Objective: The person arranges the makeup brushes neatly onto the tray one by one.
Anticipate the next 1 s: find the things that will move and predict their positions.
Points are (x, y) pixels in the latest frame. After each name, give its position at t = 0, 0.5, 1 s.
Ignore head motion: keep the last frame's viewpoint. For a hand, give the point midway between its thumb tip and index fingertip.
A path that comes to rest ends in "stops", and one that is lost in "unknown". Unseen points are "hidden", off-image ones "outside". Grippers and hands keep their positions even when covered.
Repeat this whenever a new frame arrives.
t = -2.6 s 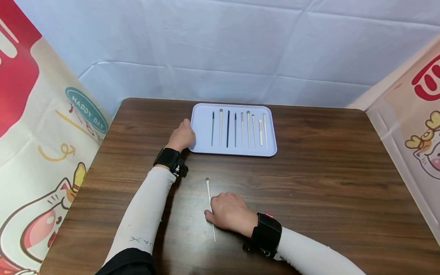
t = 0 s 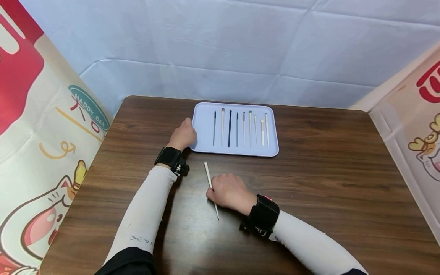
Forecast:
long white makeup brush: (212, 191) (212, 179) (211, 170)
right hand: (219, 192) (220, 181) (218, 172)

